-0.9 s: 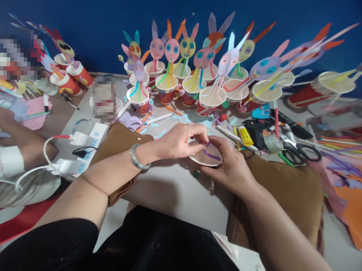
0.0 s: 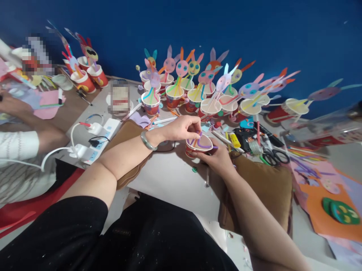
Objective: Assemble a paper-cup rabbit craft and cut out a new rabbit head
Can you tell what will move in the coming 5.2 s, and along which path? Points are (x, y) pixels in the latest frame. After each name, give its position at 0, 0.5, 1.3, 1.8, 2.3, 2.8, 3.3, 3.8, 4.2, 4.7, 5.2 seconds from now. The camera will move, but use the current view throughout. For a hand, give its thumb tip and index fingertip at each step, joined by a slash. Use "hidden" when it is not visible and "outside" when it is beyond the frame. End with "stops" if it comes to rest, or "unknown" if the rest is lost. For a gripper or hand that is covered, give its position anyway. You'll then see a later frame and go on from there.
red paper cup with purple and orange strips: (198, 147) (197, 146) (198, 152) (205, 152) (209, 147) (221, 144) (218, 140) (210, 150) (210, 154) (214, 153) (218, 148)
left hand: (200, 138)/(198, 133) (199, 139)/(197, 134) (200, 145)/(199, 143) (204, 146)/(204, 146) (209, 144)/(211, 139) (210, 158)/(225, 122) (214, 152)/(222, 129) (210, 160)/(220, 143) (213, 167)/(224, 148) (216, 167)/(229, 150) (215, 163)/(222, 142)
right hand: (191, 152)/(198, 140) (188, 151)/(192, 140) (187, 156)/(195, 139) (192, 154)/(205, 136) (194, 151)/(208, 133) (203, 147)/(225, 132) (202, 157)/(220, 126) (215, 150)/(212, 149) (209, 151)/(207, 154) (217, 145)/(214, 149) (223, 146)/(235, 130)

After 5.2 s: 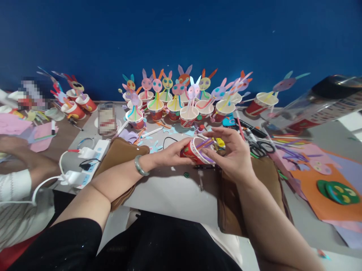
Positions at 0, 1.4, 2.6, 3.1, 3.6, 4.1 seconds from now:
red paper cup with purple and orange strips: (199, 151) (199, 152) (196, 156) (194, 158) (198, 150) (197, 155)
left hand: (198, 166)/(203, 144) (199, 165)/(201, 142) (198, 168)/(207, 147) (199, 172)/(208, 155) (201, 166)/(203, 148) (199, 169)/(201, 150)
right hand: (201, 148)/(208, 132) (206, 146)/(210, 142) (200, 152)/(198, 153) (196, 153)/(195, 154) (214, 141)/(224, 120) (201, 144)/(203, 142)

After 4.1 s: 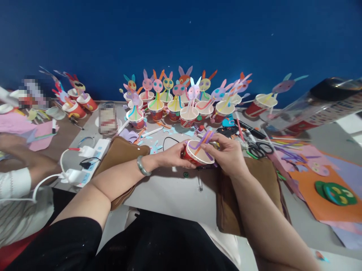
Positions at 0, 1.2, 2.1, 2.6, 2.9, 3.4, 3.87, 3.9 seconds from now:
red paper cup with purple and orange strips: (197, 154) (189, 138) (195, 157) (196, 156) (196, 155) stops
left hand: (198, 169)/(201, 150) (195, 150)/(195, 137) (194, 173)/(202, 156) (196, 171)/(201, 158) (197, 170)/(200, 155) (198, 171)/(200, 156) (196, 146)/(198, 146) (195, 144)/(197, 147)

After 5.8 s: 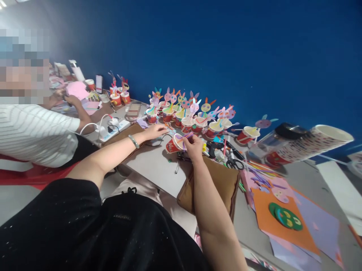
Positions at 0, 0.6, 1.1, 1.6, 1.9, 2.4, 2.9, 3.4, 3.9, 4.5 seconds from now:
left hand: (168, 131)/(166, 134) (175, 142)/(171, 142) (175, 145)/(177, 142) (178, 138)/(176, 137) (177, 136)/(177, 134) (178, 135)/(176, 135) (176, 135)/(176, 134) (177, 136)/(176, 134) (176, 129)/(175, 132) (175, 132)/(174, 133)
right hand: (183, 137)/(184, 139) (176, 140)/(177, 141) (177, 140)/(180, 141) (180, 137)/(184, 137) (176, 141)/(182, 137) (181, 139)/(180, 138) (181, 140)/(180, 141) (182, 140)/(180, 141) (180, 141)/(180, 140) (174, 144)/(178, 137)

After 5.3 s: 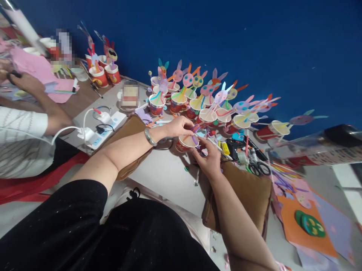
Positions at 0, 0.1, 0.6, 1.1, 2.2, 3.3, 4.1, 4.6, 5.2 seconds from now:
left hand: (194, 135)/(194, 134) (194, 135)/(193, 134) (193, 134)/(190, 133) (193, 135)/(190, 133) (198, 122)/(190, 129) (192, 133)/(192, 132) stops

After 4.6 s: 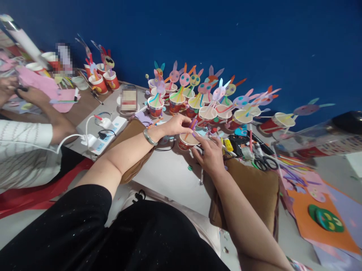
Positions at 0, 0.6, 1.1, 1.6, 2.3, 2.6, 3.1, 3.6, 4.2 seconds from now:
left hand: (194, 133)/(192, 131) (192, 132)/(192, 129) (195, 134)/(189, 129) (196, 132)/(189, 129) (195, 132)/(191, 128) (195, 133)/(192, 128) (197, 127)/(190, 121) (197, 125)/(191, 120) (198, 137)/(194, 128)
right hand: (193, 147)/(193, 135) (191, 147)/(193, 134) (191, 147)/(193, 135) (191, 147)/(193, 137) (192, 147)/(195, 133) (192, 147)/(195, 133) (198, 147)/(205, 132) (203, 145)/(208, 132) (226, 136)/(230, 130)

